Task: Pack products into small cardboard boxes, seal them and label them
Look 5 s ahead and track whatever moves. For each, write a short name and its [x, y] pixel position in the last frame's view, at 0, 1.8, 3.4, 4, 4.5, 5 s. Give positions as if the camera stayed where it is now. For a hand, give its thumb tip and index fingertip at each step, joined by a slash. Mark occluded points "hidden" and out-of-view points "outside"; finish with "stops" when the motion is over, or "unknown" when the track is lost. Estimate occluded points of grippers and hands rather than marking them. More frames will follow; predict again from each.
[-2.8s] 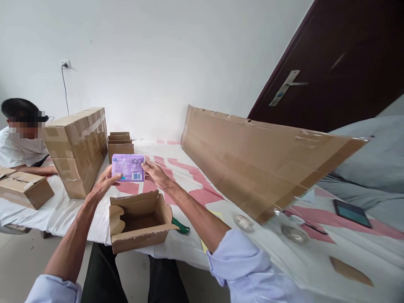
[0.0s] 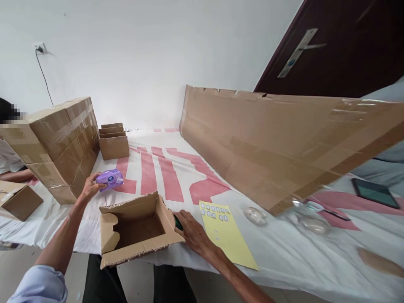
small open empty cardboard box: [138, 229] [109, 180] hidden [114, 160] stops
green utility knife: [178, 222] [172, 217] [174, 214] [175, 220] [173, 225] [173, 225]
left hand: [107, 184]/[103, 177] [98, 195]/[92, 188] unknown

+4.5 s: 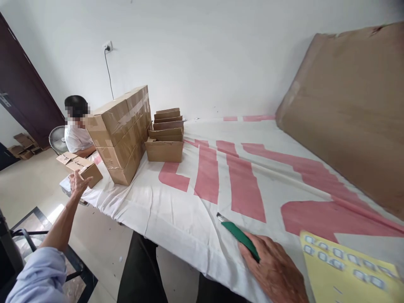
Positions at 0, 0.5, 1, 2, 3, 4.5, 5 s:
small taped cardboard box: [86, 172] [87, 172] [97, 179] [126, 199] [180, 224] [194, 234] [195, 235]
green utility knife: [239, 236] [239, 236] [241, 237] [239, 235] hidden hidden [246, 267]
right hand: [241, 244]/[239, 233] [242, 245]/[240, 235] [244, 245]/[242, 236] [242, 243]/[240, 234] [228, 238]/[221, 222] [176, 223]/[181, 223] [178, 221]/[181, 224]

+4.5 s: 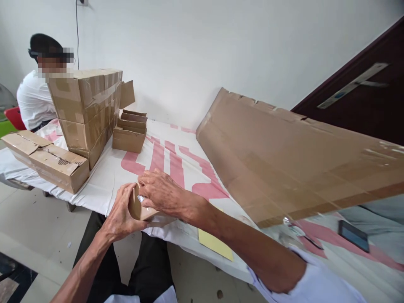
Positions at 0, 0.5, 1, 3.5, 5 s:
small taped cardboard box: [148, 208] [149, 209] [149, 209] hidden [135, 206]
green utility knife: hidden [184, 219] [184, 219] [184, 219] [140, 191]
right hand: [140, 199]/[144, 199] [143, 197]/[144, 199] [142, 198]/[141, 200] [225, 217]/[221, 221] [143, 190]/[143, 194]

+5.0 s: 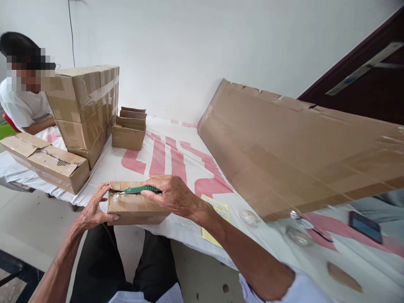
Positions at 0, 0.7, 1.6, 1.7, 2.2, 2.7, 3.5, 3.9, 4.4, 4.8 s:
green utility knife: [140, 190] [178, 185] [177, 184] [176, 184] [178, 198] [177, 193] stops
left hand: [117, 216]/[116, 187] [116, 211]/[114, 184] [116, 210]/[114, 184] [116, 210]/[114, 183] [112, 206]/[114, 184] [114, 205]/[114, 183] [117, 208]/[117, 174] [118, 214]/[116, 177] [116, 212]/[117, 179] [117, 210]/[120, 180]
right hand: [143, 189]/[143, 193] [181, 183]/[189, 187] [172, 184]/[175, 187] [176, 183]/[181, 187] [178, 199]/[177, 196] [163, 194]/[160, 185] [159, 194]/[161, 181] [163, 193]/[159, 191] [161, 189]/[158, 192] [161, 188]/[157, 192]

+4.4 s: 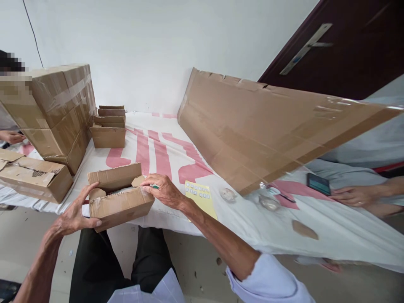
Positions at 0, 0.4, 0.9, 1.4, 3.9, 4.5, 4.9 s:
crumpled wad of clear tape: [229, 195] [229, 195] [229, 195] [229, 195] [232, 185] [229, 190] [227, 191]
left hand: [100, 218]/[99, 183] [100, 216]/[101, 185] [105, 213]/[104, 194] [104, 215]/[105, 196] unknown
right hand: [142, 186]/[139, 189] [142, 185]/[140, 189] [147, 189]/[141, 193] [147, 189]/[142, 194] [236, 184]/[238, 185] [225, 184]/[233, 188] [226, 186]/[232, 183]

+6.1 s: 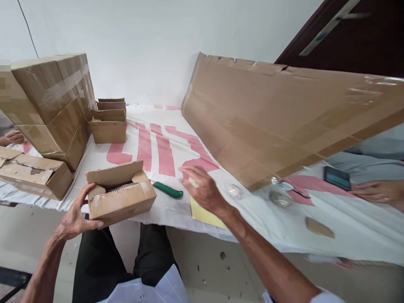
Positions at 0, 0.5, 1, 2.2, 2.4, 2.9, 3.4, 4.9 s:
small taped cardboard box: [121, 194] [118, 198] [119, 204] [120, 205] [121, 203] [122, 203] [122, 201] [122, 196]
pink wipes pack with white lid: hidden [116, 199] [116, 199] [116, 199] [116, 199] [117, 202] [114, 203] [106, 142]
left hand: [103, 219]/[96, 184] [102, 222]/[96, 186] [103, 223]/[96, 187] [104, 223]/[94, 183] [105, 223]/[95, 182] [105, 223]/[95, 183] [105, 223]/[94, 183] [92, 144]/[97, 133]
right hand: [183, 180]/[178, 171] [133, 207]/[127, 202] [135, 223]/[136, 224] [132, 206]/[137, 207] [138, 202]/[140, 202] [135, 200]/[127, 195] [132, 203]/[122, 194] [126, 143]/[123, 143]

